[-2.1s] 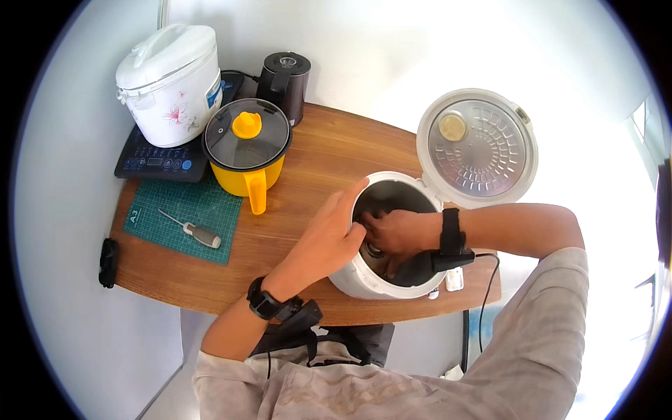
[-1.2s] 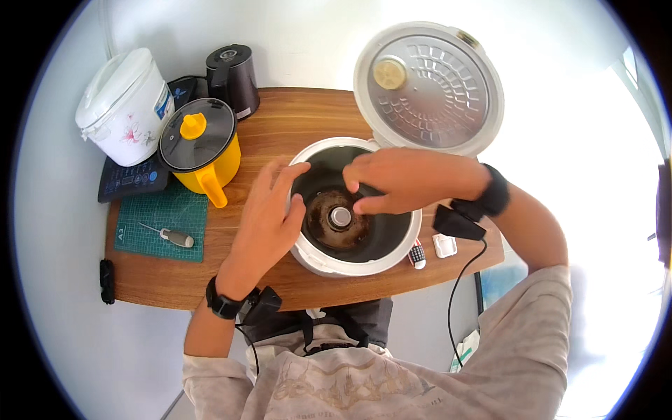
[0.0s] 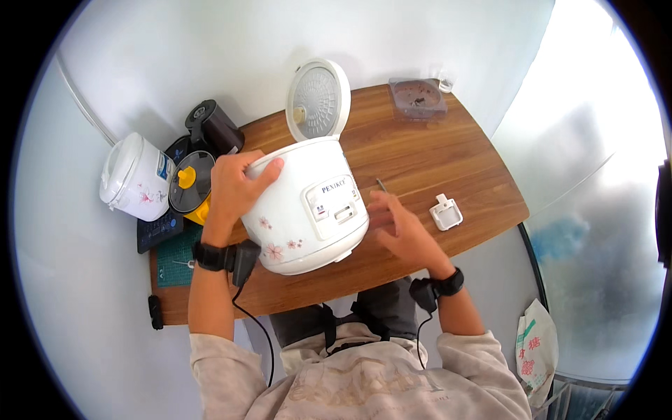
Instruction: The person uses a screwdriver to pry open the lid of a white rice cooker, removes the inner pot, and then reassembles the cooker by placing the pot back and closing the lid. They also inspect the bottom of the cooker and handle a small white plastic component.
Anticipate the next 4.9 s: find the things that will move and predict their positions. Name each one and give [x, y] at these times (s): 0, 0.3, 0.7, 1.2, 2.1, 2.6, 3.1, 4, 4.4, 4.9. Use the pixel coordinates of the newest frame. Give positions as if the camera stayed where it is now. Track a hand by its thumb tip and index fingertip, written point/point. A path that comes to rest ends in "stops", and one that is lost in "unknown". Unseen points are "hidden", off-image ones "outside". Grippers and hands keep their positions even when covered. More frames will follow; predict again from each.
white rice cooker with hinged lid: [306, 205] [303, 197] [306, 193] [307, 187] [309, 184] [316, 191] [310, 197] [311, 183] [307, 179] [299, 177]
left hand: [280, 159]/[267, 165] [271, 135]/[269, 154] [258, 129]/[267, 149] [254, 123]/[265, 143] [240, 144]/[267, 143] [244, 148]/[266, 153] [248, 156]/[261, 171] [325, 202]/[302, 206] [314, 204]/[293, 202] [287, 229]/[276, 214]
right hand: [372, 231]/[375, 192] [370, 202]/[366, 173] [375, 188]/[361, 175] [376, 177]/[362, 164] [361, 154]/[351, 131] [377, 177]/[367, 163] [374, 185]/[368, 180] [381, 55]/[393, 50] [370, 92]/[384, 72] [335, 177]/[334, 141]

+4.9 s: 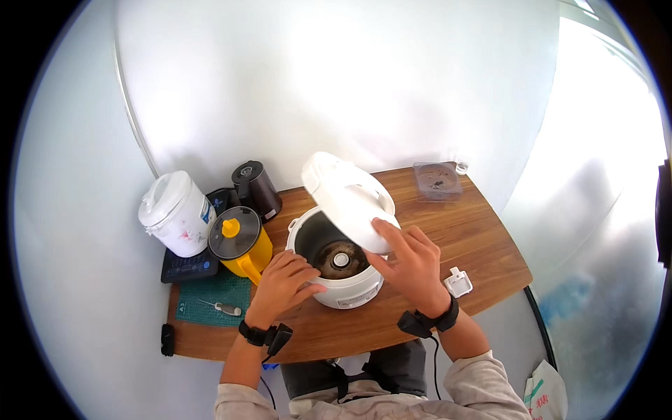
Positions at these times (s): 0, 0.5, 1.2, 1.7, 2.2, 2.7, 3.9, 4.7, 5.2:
white rice cooker with hinged lid: [342, 247] [337, 247] [336, 253] [336, 252] [333, 252] [332, 252] [333, 242] [323, 238] [320, 238]
left hand: [324, 289]/[315, 275] [277, 246]/[288, 232] [280, 260]/[281, 245] [287, 257]/[284, 242] [300, 247]/[282, 233] [298, 247]/[282, 229] [270, 220]/[271, 214] [303, 310]/[300, 307] [288, 289]/[281, 279]
right hand: [373, 250]/[377, 222] [349, 286]/[346, 260] [349, 296]/[340, 277] [361, 309]/[354, 287] [363, 302]/[360, 281] [372, 296]/[374, 270] [379, 263]/[371, 232] [349, 277]/[355, 236] [391, 273]/[390, 240]

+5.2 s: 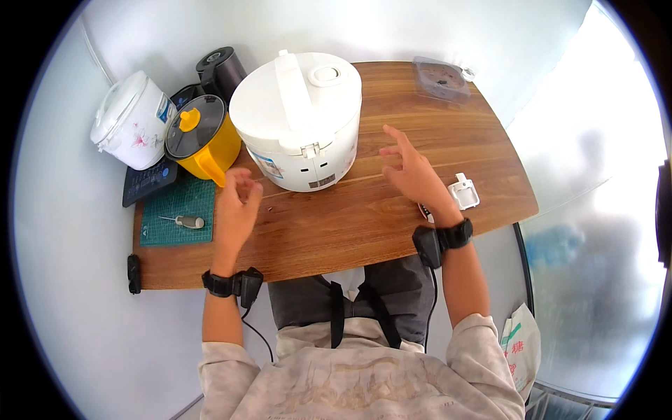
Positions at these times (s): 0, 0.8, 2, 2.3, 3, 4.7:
white rice cooker with hinged lid: [298, 122] [296, 122] [299, 126] [300, 125] [305, 130] [338, 125]
left hand: [257, 187]/[248, 175] [255, 144]/[235, 121] [249, 151]/[238, 128] [250, 152]/[238, 127] [278, 193]/[256, 149] [275, 167]/[277, 149]
right hand: [387, 169]/[387, 128] [352, 149]/[352, 103] [369, 110]/[343, 94] [370, 109]/[344, 93] [366, 149]/[363, 109] [404, 121]/[394, 131]

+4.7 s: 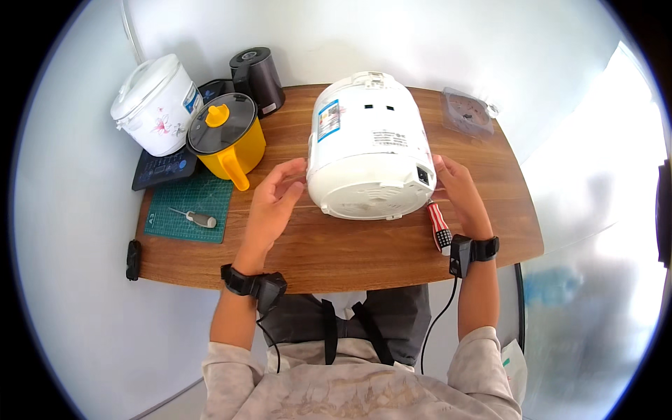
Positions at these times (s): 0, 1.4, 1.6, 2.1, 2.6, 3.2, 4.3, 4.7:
white rice cooker with hinged lid: [370, 147] [375, 149] [374, 148] [373, 148] [370, 152] [376, 147] [386, 120] [387, 120]
left hand: [302, 180]/[306, 161] [314, 176]/[311, 157] [320, 178]/[313, 155] [339, 208]/[311, 154] [328, 198]/[304, 147] [325, 139]/[303, 111] [370, 102]/[338, 76] [366, 103]/[337, 72]
right hand: [434, 153]/[420, 161] [440, 165]/[427, 156] [438, 165]/[429, 150] [437, 164]/[428, 150] [438, 167]/[426, 153] [447, 152]/[424, 157] [445, 127]/[423, 141] [445, 127]/[419, 142]

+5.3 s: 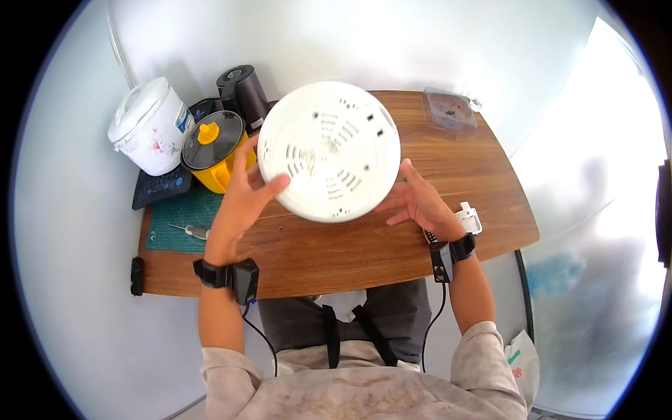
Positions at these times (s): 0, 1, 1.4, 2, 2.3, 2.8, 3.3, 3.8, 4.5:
white rice cooker with hinged lid: [329, 152] [332, 173] [340, 171] [340, 170] [334, 170] [338, 174] [339, 162] [351, 158] [343, 149]
left hand: [292, 179]/[264, 140] [263, 223]/[262, 192] [255, 200]/[278, 202] [270, 158]/[278, 165] [283, 145]/[284, 158] [262, 160]/[279, 162] [285, 176]/[287, 169] [342, 263]/[326, 212] [285, 187]/[290, 174]
right hand: [408, 158]/[384, 165] [399, 197]/[394, 178] [395, 210]/[393, 175] [404, 172]/[396, 167] [405, 168]/[390, 169] [390, 185]/[402, 148] [382, 203]/[412, 138] [414, 156]/[413, 120] [403, 122]/[390, 116]

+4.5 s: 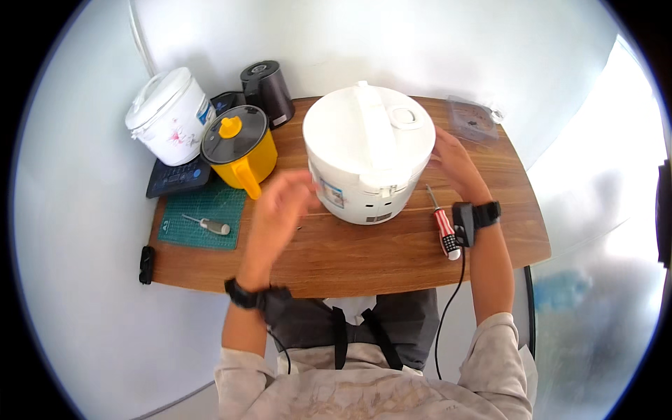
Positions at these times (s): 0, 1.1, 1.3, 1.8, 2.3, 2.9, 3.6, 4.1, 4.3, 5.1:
small white plastic condensation cup: [492, 233] [492, 233] [492, 233] [483, 234] [489, 226] [388, 216] [386, 211] [387, 214] [385, 212] [413, 225]
left hand: [309, 188]/[313, 175] [299, 213]/[297, 204] [298, 230]/[298, 226] [296, 230]/[296, 226] [295, 231]/[293, 224] [355, 197]/[358, 147] [365, 211]/[363, 151] [358, 196]/[363, 153] [358, 196]/[363, 152] [377, 196]/[400, 179]
right hand: [429, 131]/[416, 123] [444, 199]/[452, 179] [456, 233]/[464, 215] [477, 242]/[494, 228] [477, 235]/[494, 218] [363, 230]/[403, 201] [361, 222]/[396, 199] [362, 226]/[397, 198] [359, 224]/[395, 197] [383, 234]/[423, 207]

